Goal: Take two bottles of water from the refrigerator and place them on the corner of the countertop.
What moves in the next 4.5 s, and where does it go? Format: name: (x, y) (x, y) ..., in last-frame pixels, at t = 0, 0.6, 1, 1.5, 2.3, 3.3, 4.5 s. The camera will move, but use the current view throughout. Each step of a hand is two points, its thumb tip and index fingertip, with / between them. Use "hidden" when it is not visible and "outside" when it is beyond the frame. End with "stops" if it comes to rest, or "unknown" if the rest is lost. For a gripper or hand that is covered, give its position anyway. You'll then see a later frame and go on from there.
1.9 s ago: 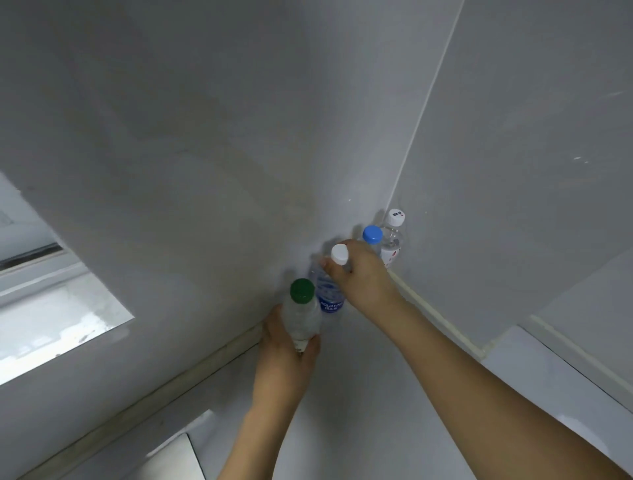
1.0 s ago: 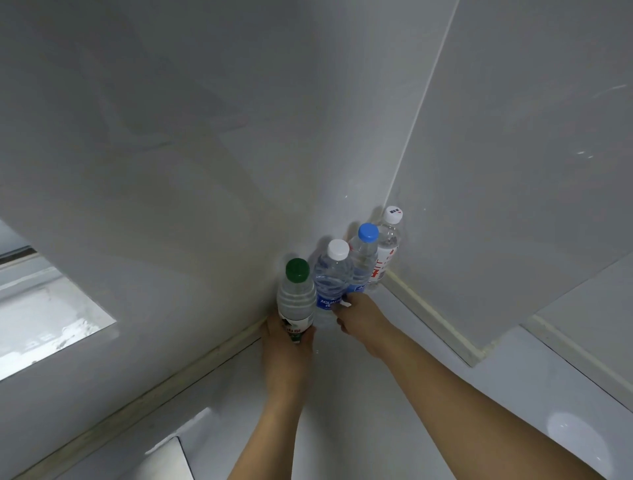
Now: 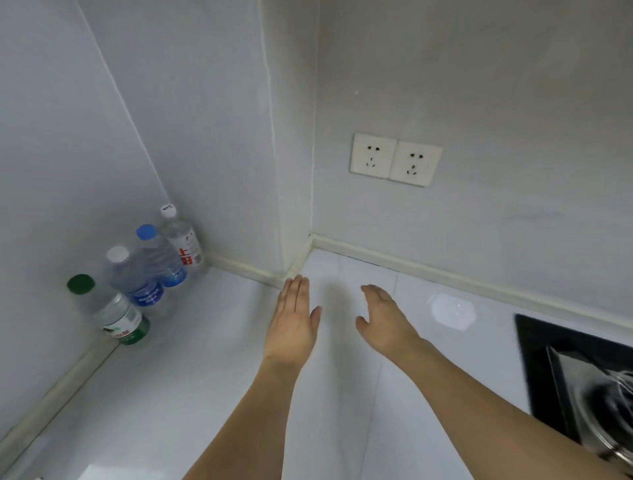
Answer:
left hand: (317, 303)/(301, 274) outside outside unknown
right hand: (361, 313)/(367, 281) outside outside unknown

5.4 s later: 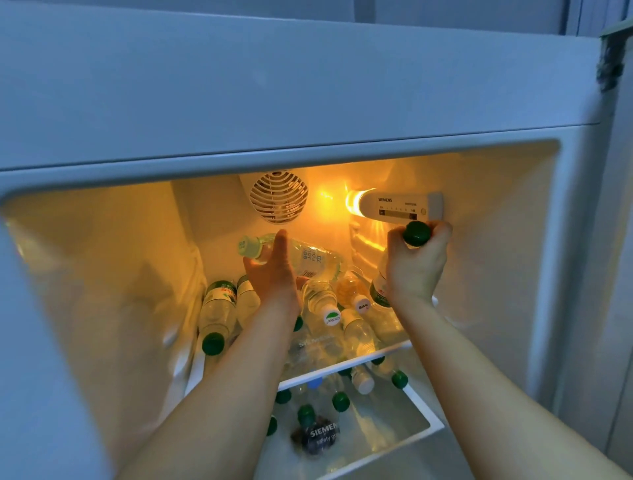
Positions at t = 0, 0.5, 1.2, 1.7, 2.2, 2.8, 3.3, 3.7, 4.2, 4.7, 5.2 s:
pale blue water bottle with light blue cap: (295, 257) (266, 326) hidden hidden hidden hidden hidden hidden hidden hidden hidden
green-capped water bottle with green and white label: (393, 269) (409, 354) hidden hidden hidden hidden hidden hidden hidden hidden hidden

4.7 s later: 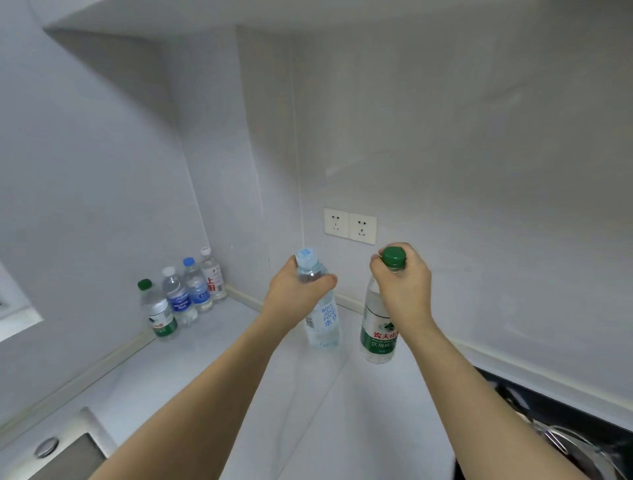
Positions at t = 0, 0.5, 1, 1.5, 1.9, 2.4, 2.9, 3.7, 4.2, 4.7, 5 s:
pale blue water bottle with light blue cap: (318, 301) (204, 290) (130, 322) (92, 335) (85, 338) (100, 349) (107, 343) (107, 342) (100, 340) (100, 340) hidden
green-capped water bottle with green and white label: (383, 309) (243, 283) (164, 303) (112, 310) (101, 318) (124, 327) (129, 323) (127, 322) (127, 322) (127, 322) hidden
left hand: (332, 277)/(320, 272) (215, 274)/(209, 270) (143, 308)/(135, 304) (110, 329)/(94, 331) (105, 336)/(89, 332) (115, 365)/(104, 355) (121, 361)/(110, 354) (124, 360)/(111, 355) (145, 357)/(131, 349) (268, 362)/(263, 340) (398, 411)/(396, 375)
right hand: (376, 257)/(379, 257) (244, 258)/(249, 260) (166, 290)/(170, 289) (114, 302)/(120, 300) (102, 311)/(110, 308) (126, 349)/(139, 337) (133, 348)/(142, 341) (150, 352)/(166, 340) (193, 357)/(205, 338) (300, 385)/(312, 357) outside/(460, 443)

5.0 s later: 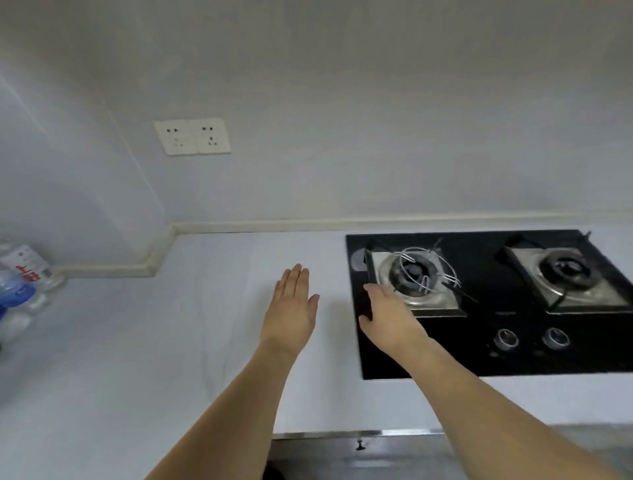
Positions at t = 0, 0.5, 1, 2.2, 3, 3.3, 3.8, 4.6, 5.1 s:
left hand: (312, 289)/(301, 262) outside outside unknown
right hand: (364, 316)/(363, 288) outside outside unknown

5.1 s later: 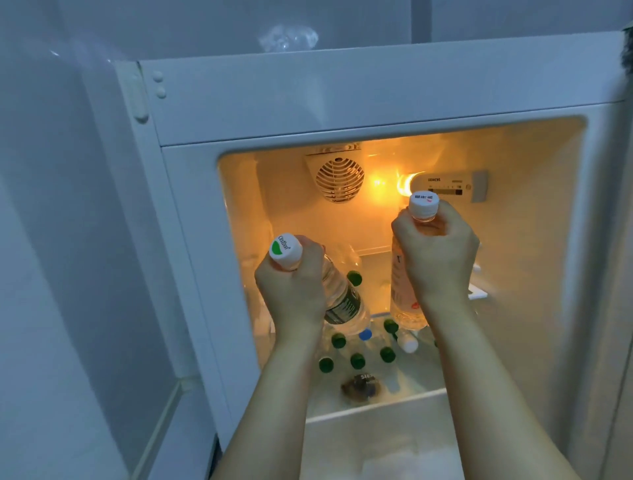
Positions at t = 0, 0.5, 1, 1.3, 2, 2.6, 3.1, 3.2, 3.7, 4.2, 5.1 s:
water bottle with white-green cap and dark green label: (318, 324) outside hidden hidden hidden hidden hidden hidden hidden hidden hidden
white-capped amber bottle with black lettering: (394, 303) (336, 448) hidden hidden hidden hidden hidden hidden hidden hidden hidden

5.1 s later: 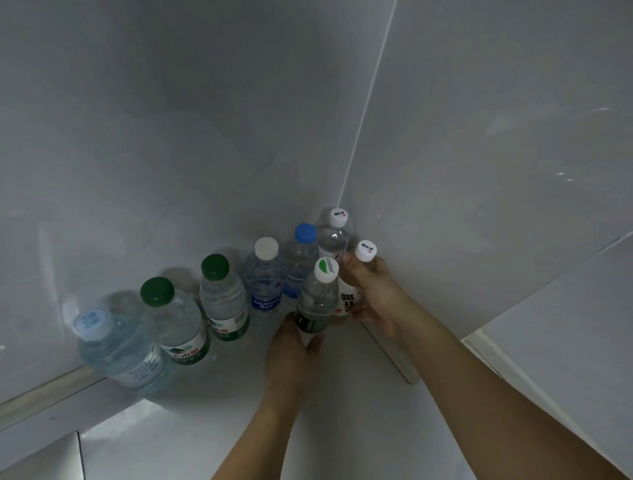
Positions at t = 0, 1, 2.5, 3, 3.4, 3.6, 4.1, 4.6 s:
white-capped amber bottle with black lettering: (351, 281) (356, 294) hidden hidden hidden hidden hidden hidden
left hand: (320, 332)/(303, 315) (420, 402)/(401, 352) unknown
right hand: (343, 253)/(351, 256) outside/(520, 432) unknown

